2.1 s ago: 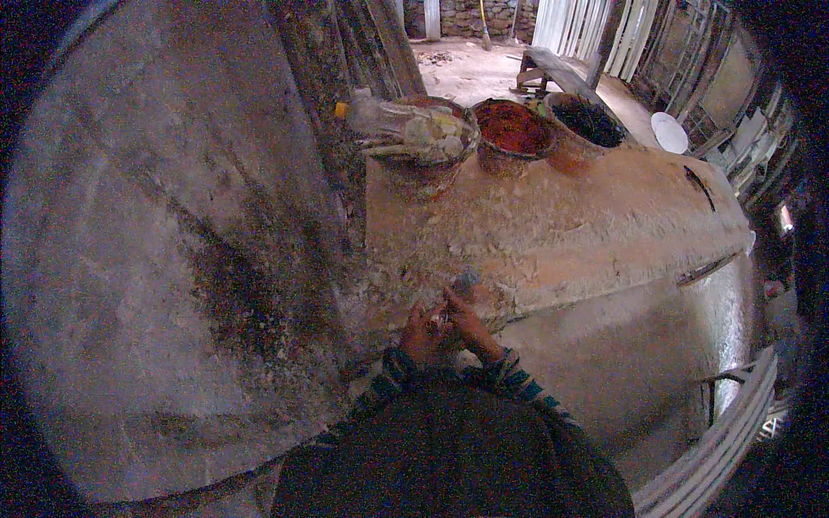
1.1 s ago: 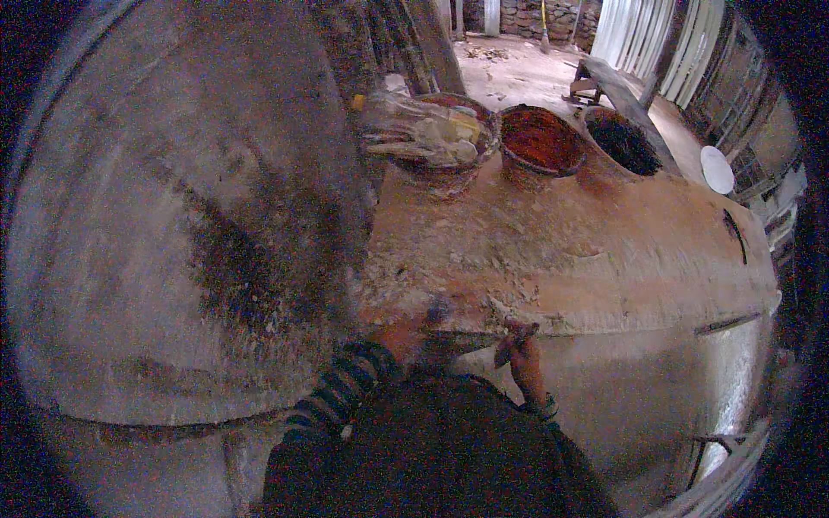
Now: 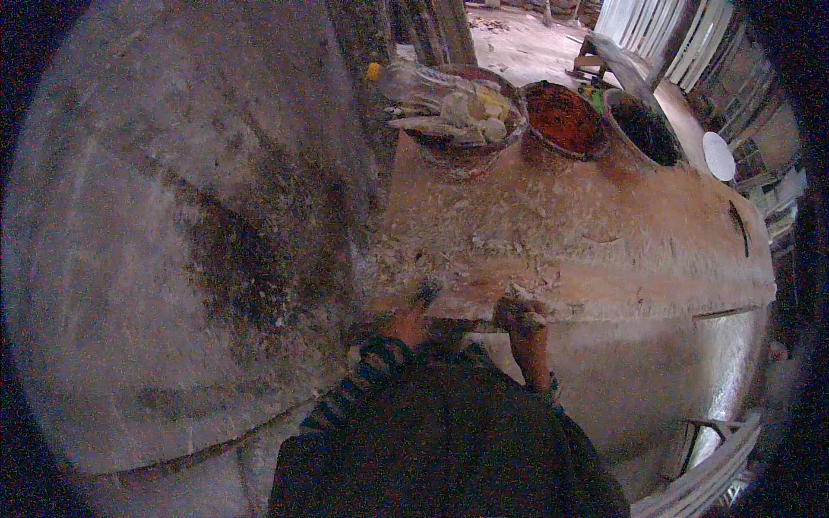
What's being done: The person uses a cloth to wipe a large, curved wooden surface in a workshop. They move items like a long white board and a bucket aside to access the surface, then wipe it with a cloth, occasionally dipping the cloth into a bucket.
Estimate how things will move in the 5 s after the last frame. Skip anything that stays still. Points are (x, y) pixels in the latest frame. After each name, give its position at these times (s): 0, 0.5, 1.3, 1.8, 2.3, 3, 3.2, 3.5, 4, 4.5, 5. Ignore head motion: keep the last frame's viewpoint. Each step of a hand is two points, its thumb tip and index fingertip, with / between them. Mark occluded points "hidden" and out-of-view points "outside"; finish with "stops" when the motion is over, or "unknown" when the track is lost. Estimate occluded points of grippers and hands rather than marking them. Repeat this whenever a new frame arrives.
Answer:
metal putty scraper: (426, 295) (435, 308) (388, 324) (376, 318) (371, 324) (387, 328) (390, 328) (431, 322) (425, 314) (414, 312) (424, 320)
small worn brush: (514, 313) (505, 318) (416, 275) (466, 284) (556, 284) (569, 304) (552, 314) (540, 310) (537, 316) (528, 316) (522, 325)
left hand: (434, 321)/(435, 304) (433, 328)/(436, 311) (377, 353)/(379, 339) (371, 339)/(373, 325) (359, 345)/(359, 331) (366, 348)/(370, 336) (368, 345)/(372, 332) (404, 336)/(407, 323) (403, 335)/(406, 320) (401, 337)/(402, 319) (416, 351)/(418, 331)
right hand: (505, 315)/(508, 303) (500, 315)/(501, 305) (434, 280)/(437, 278) (474, 282)/(480, 277) (538, 278)/(544, 277) (562, 302)/(569, 304) (555, 310)/(558, 312) (540, 305)/(544, 309) (538, 313)/(543, 315) (527, 313)/(531, 314) (520, 323)/(526, 322)

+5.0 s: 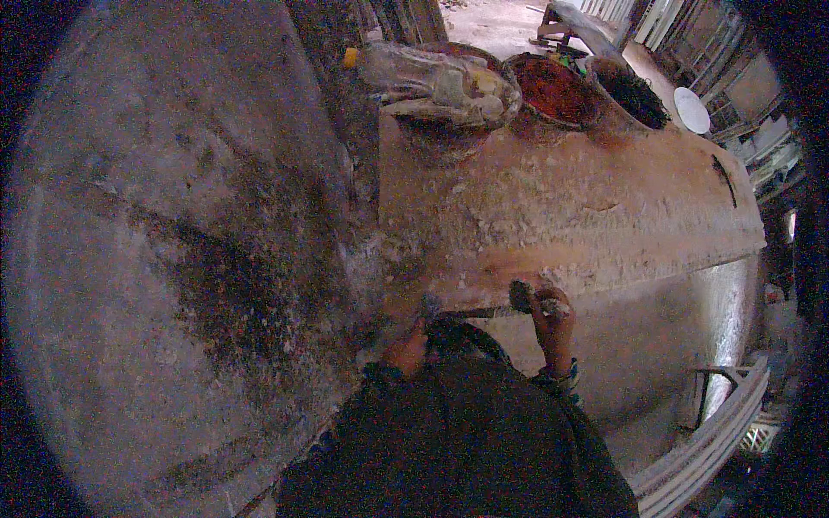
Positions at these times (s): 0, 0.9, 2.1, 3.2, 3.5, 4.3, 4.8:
metal putty scraper: (429, 308) (424, 311) (433, 308) (442, 272) (446, 270) (431, 285) (447, 269)
small worn brush: (531, 299) (513, 319) (505, 336) (494, 334) (495, 348) (492, 354) (497, 349)
left hand: (427, 341)/(424, 320) (418, 334)/(418, 313) (427, 331)/(432, 310) (451, 288)/(455, 267) (450, 290)/(454, 270) (426, 300)/(429, 278) (446, 280)/(449, 259)
right hand: (529, 298)/(534, 296) (511, 318)/(516, 315) (504, 337)/(512, 333) (493, 336)/(500, 333) (493, 347)/(501, 344) stops

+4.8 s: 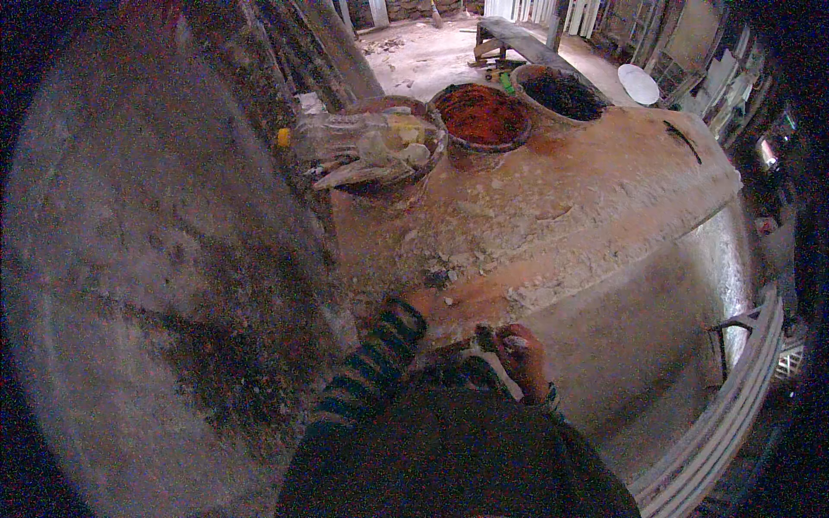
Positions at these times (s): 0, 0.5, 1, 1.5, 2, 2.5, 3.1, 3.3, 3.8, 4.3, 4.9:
small worn brush: (495, 339) (495, 350) (504, 344) (353, 313) (502, 246) (390, 258) (423, 246) (376, 260) (532, 223) (489, 212) (446, 204)
right hand: (493, 342)/(499, 337) (496, 349)/(500, 344) (502, 342)/(506, 340) (358, 313)/(355, 312) (497, 244)/(504, 246) (387, 266)/(394, 266) (446, 250)/(454, 252) (386, 253)/(393, 251) (515, 217)/(522, 215) (485, 218)/(492, 213) (443, 209)/(447, 199)

